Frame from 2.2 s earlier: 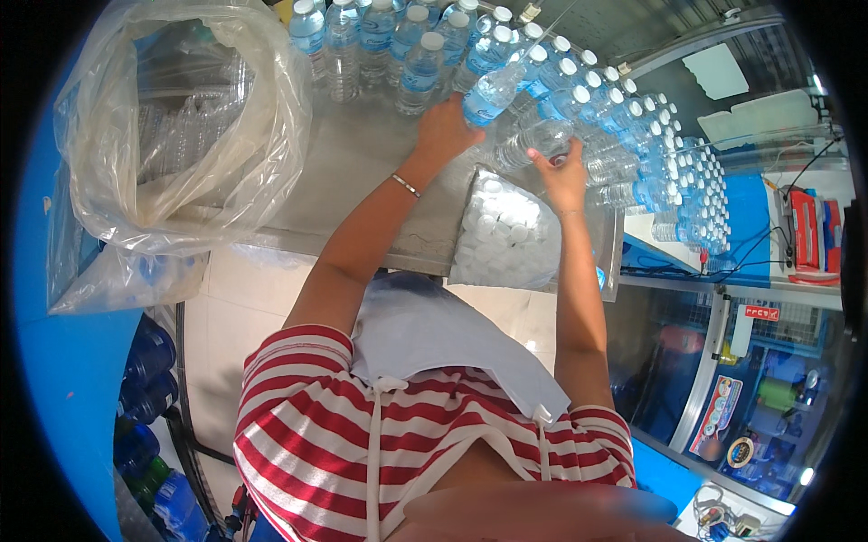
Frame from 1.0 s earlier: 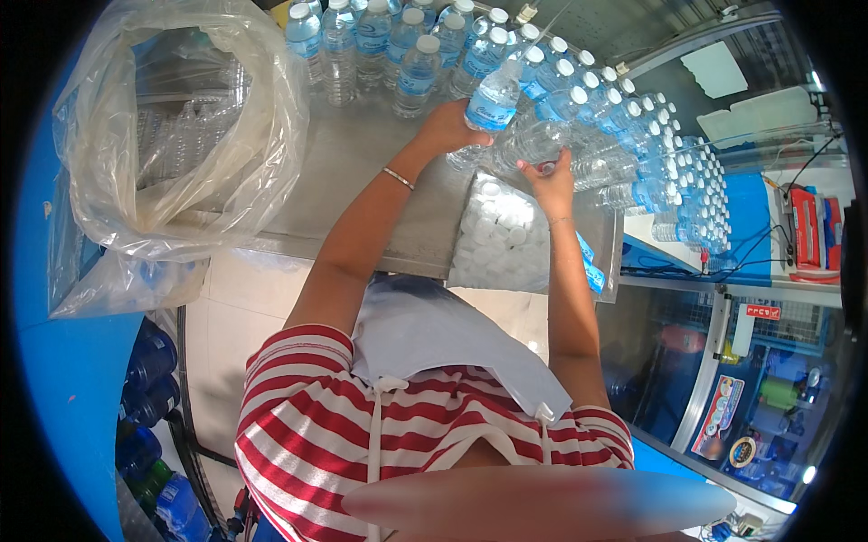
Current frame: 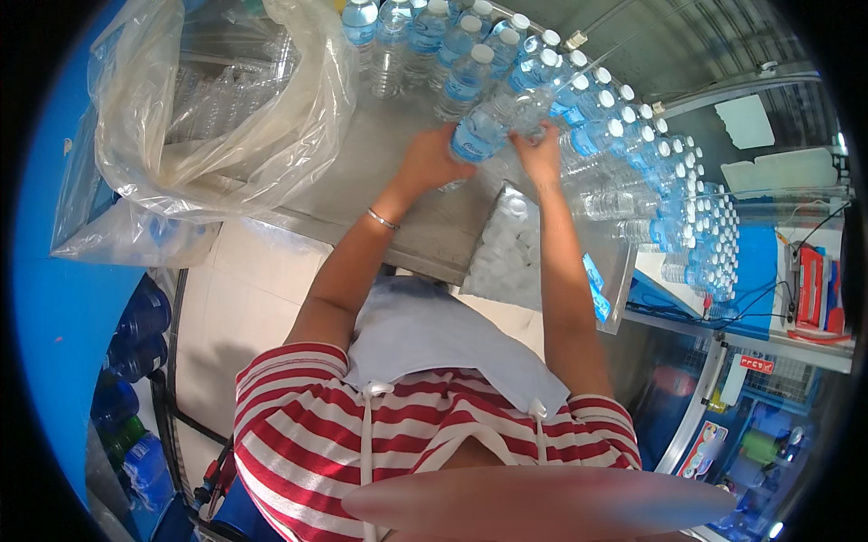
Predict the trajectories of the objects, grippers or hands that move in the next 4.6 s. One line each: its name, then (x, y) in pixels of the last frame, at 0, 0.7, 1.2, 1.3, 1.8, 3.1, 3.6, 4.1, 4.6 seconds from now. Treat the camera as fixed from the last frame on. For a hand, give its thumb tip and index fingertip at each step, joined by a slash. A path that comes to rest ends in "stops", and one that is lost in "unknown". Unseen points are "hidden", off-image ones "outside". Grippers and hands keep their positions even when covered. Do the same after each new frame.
water bottle with blue label: (479, 135) (546, 216) (516, 212) (500, 212) (414, 78) stops
clear plastic bottle: (522, 114) (519, 114) (519, 114) (519, 114) (519, 114) (504, 126) (518, 144) (486, 176) (489, 176)
clear plastic bottle: hidden hidden hidden hidden hidden hidden hidden (553, 149) (521, 121)
white bottle cap: hidden (606, 167) (568, 195) (544, 203) (422, 52) stops
white bottle cap: hidden hidden hidden hidden hidden hidden (545, 124) (530, 142) (514, 161)
left hand: (474, 170)/(465, 134) (527, 239)/(541, 221) (482, 246)/(495, 205) (473, 241)/(486, 194) (425, 105)/(385, 75) (500, 157)/(489, 111) (507, 175)/(498, 126) (371, 42)/(376, 15) (469, 119)/(451, 77)
right hand: (517, 127)/(540, 125) (610, 178)/(599, 151) (563, 179)/(551, 183) (545, 183)/(534, 188) (527, 261)/(531, 255) (529, 116)/(519, 108) (544, 136)/(549, 112) (495, 174)/(503, 149) (518, 110)/(544, 86)

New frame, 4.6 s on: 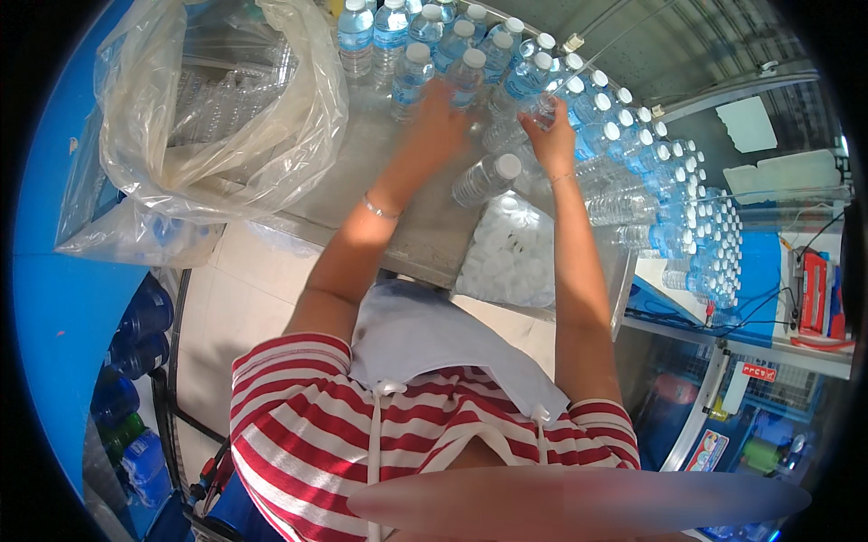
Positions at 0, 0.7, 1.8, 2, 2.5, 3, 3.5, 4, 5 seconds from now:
clear plastic bottle: (484, 180) (484, 180) (406, 135) (409, 134) (465, 162) (489, 236) (515, 223) (476, 139) (483, 138)
clear plastic bottle: (517, 126) (523, 122) (588, 140) (528, 172) (533, 113) (518, 123) stops
white bottle cap: (418, 53) (435, 41) stops
white bottle cap: (509, 165) (509, 165) (415, 112) (418, 111) (496, 121) (564, 189) (556, 223) (484, 118) (499, 120)
blue label sleeve: hidden hidden hidden hidden hidden hidden hidden (587, 270) (522, 137)
left hand: (463, 124)/(445, 82) (450, 118)/(399, 77) (422, 158)/(393, 119) (425, 156)/(398, 118) (466, 200)/(452, 150) (490, 253)/(515, 244) (491, 248)/(503, 202) (478, 179)/(463, 135) (495, 146)/(484, 115)
right hand: (513, 115)/(540, 90) (527, 116)/(546, 93) (567, 119)/(533, 126) (554, 109)/(544, 117) (521, 115)/(552, 100) (567, 183)/(556, 170) (561, 198)/(549, 210) (589, 268)/(592, 259) (550, 120)/(553, 118)

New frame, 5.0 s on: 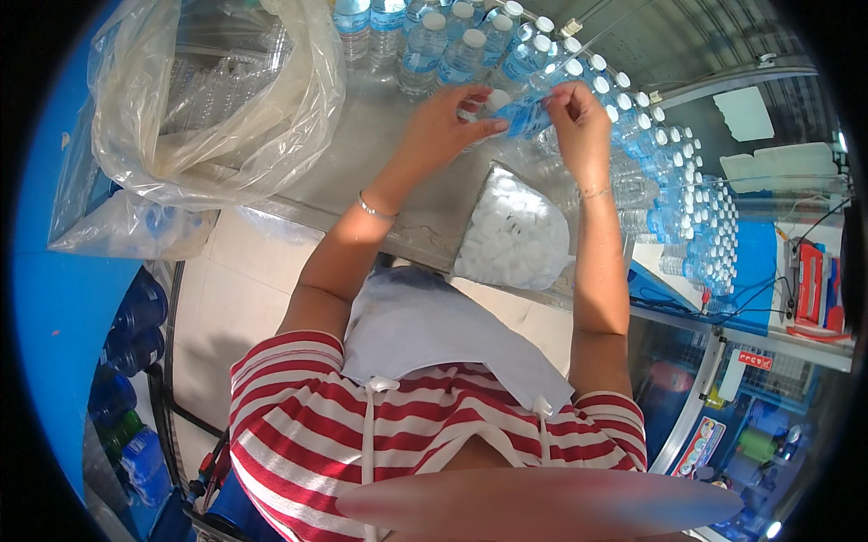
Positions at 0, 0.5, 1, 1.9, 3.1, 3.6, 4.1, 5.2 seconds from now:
clear plastic bottle: (479, 119) (479, 119) (474, 123) (388, 46) stops
clear plastic bottle: (631, 186) (631, 186) (631, 186) (615, 196) (578, 202) (590, 204) (584, 202) (567, 151)
white bottle cap: (498, 100) (497, 101) (497, 101) (391, 5) stops
white bottle cap: hidden hidden hidden hidden hidden hidden (607, 196) (582, 143)
blue label sleeve: (523, 114) (490, 107) (478, 121) (391, 40) stops
left hand: (494, 125)/(482, 96) (502, 130)/(490, 70) (479, 146)/(460, 93) (390, 98)/(380, 72) (619, 138)/(633, 124) (634, 191)/(648, 177) (625, 195)/(639, 171) (575, 169)/(596, 131)
right hand: (549, 100)/(552, 99) (500, 112)/(502, 100) (523, 242)/(530, 235) (589, 196)/(606, 198) (607, 208)/(604, 193) (598, 199)/(608, 183) (619, 187)/(641, 180) (633, 185)/(659, 182)

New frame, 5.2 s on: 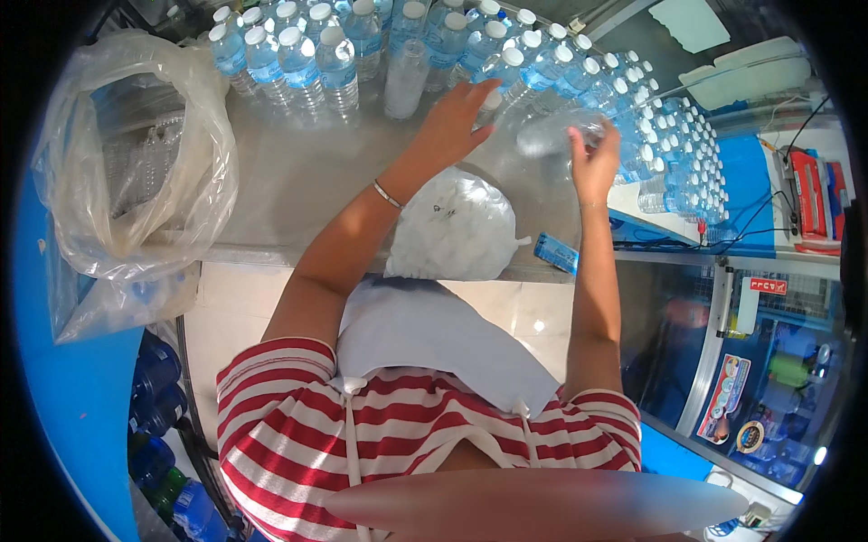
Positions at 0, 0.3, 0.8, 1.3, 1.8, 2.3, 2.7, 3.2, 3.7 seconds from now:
clear plastic bottle: (556, 135) (566, 147) (650, 177) (557, 147) (549, 143) stops
blue label sleeve: (556, 252) (556, 252) (556, 252) (556, 252) (553, 250) (535, 220) (477, 169) (477, 102) (471, 103)
left hand: (492, 129)/(500, 80) (491, 131)/(497, 82) (492, 131)/(499, 79) (490, 132)/(496, 77) (480, 178)/(498, 159) (523, 223)/(538, 200) (489, 169)/(472, 158) (479, 129)/(454, 75) (493, 134)/(477, 63)
right hand: (570, 127)/(602, 116) (564, 138)/(545, 140) (614, 143)/(579, 141) (557, 134)/(599, 123) (555, 246)/(557, 236) (538, 217)/(543, 209) (499, 168)/(507, 170) (515, 104)/(517, 96) (495, 105)/(488, 58)

